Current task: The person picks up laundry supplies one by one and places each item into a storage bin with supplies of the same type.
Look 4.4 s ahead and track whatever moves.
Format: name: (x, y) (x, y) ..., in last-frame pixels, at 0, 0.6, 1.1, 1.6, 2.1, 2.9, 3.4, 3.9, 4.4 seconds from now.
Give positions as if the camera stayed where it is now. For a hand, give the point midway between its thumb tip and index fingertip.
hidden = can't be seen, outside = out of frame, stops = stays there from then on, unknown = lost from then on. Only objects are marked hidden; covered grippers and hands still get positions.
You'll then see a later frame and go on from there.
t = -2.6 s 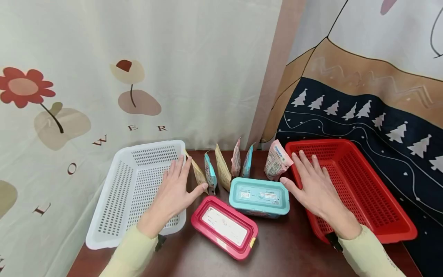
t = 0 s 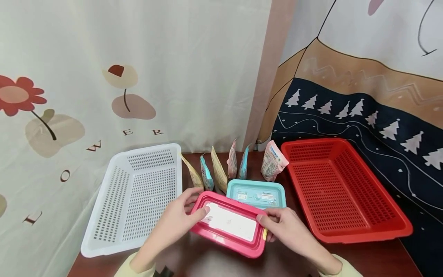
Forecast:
pink-lidded laundry pod box: (230, 223) (252, 201) (254, 195) (254, 194) (284, 176) (344, 160) (345, 160) (337, 161) (325, 165)
left hand: (201, 199) (210, 194) (217, 195) (217, 194) (243, 175) (309, 162) (316, 159) (313, 160) (302, 162)
right hand: (252, 222) (273, 187) (274, 180) (279, 182) (314, 162) (365, 143) (363, 145) (353, 148) (339, 155)

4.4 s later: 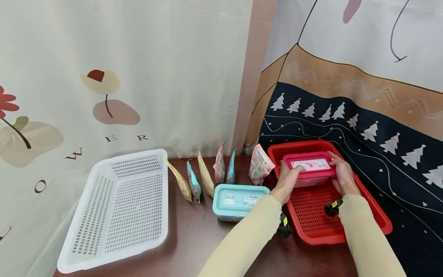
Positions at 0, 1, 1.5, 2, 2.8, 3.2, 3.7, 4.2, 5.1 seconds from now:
left hand: (288, 164) (293, 159) (281, 164) (254, 177) (219, 194) (209, 200) stops

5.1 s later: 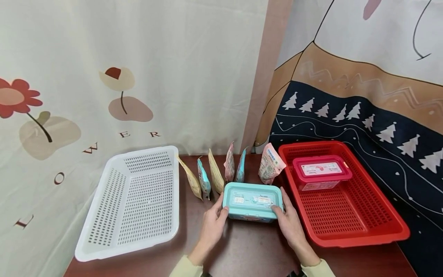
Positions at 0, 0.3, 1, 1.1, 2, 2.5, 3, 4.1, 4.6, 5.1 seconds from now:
teal-lidded laundry pod box: (253, 202) (254, 202) (257, 199) (258, 199) (294, 194) (323, 194) (343, 191) (345, 198) (343, 202) (344, 204)
left hand: (219, 200) (219, 201) (221, 200) (222, 199) (255, 198) (284, 199) (310, 198) (323, 199) (325, 203) (326, 203)
right hand: (273, 197) (273, 197) (277, 193) (280, 192) (321, 183) (348, 181) (367, 177) (362, 185) unknown

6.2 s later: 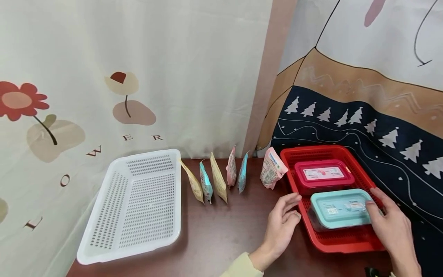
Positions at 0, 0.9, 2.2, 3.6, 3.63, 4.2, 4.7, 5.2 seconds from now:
yellow detergent pouch: (195, 183) (195, 183) (195, 183) (189, 177) (189, 177) (189, 181) (190, 184) (185, 181)
left hand: (293, 204) (237, 193) (165, 172) (179, 170) (180, 170) (178, 173) (177, 175) (172, 169)
right hand: (368, 193) (323, 184) (203, 191) (183, 182) (184, 182) (189, 186) (190, 179) (188, 171)

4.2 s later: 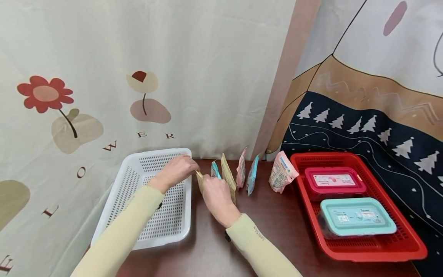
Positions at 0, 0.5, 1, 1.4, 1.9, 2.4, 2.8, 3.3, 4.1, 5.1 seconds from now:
yellow detergent pouch: (200, 179) (202, 183) (200, 179) (191, 176) (171, 168) (164, 167) (168, 166) (170, 164) (171, 163) (185, 165)
white perforated plastic basket: (147, 199) (147, 199) (147, 199) (147, 199) (147, 199) (147, 199) (147, 199) (147, 199) (147, 199) (163, 202)
left hand: (189, 171) (189, 173) (185, 167) (171, 164) (147, 160) (139, 161) (145, 159) (150, 158) (151, 157) (165, 159)
right hand: (200, 185) (201, 178) (202, 169) (201, 167) (187, 196) (181, 206) (180, 208) (181, 206) (182, 199) (193, 210)

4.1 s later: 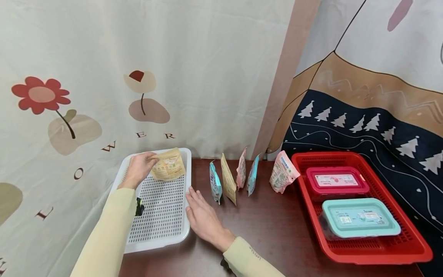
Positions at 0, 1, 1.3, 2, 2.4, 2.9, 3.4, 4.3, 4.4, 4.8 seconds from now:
yellow detergent pouch: (168, 165) (181, 169) (186, 171) (179, 171) stops
white perforated plastic basket: (145, 200) (161, 203) (168, 206) stops
blue detergent pouch: (215, 182) (215, 182) (215, 182) (215, 182) (215, 182) (215, 182) (215, 182) (210, 187) (209, 187) (208, 191)
left hand: (150, 157) (164, 159) (169, 161) (169, 160) (183, 162) (205, 164) (209, 165) (202, 165) (201, 164) (198, 162)
right hand: (181, 200) (192, 211) (197, 214) (206, 207) (210, 194) (205, 181) (210, 178) (215, 179) (215, 178) (214, 174)

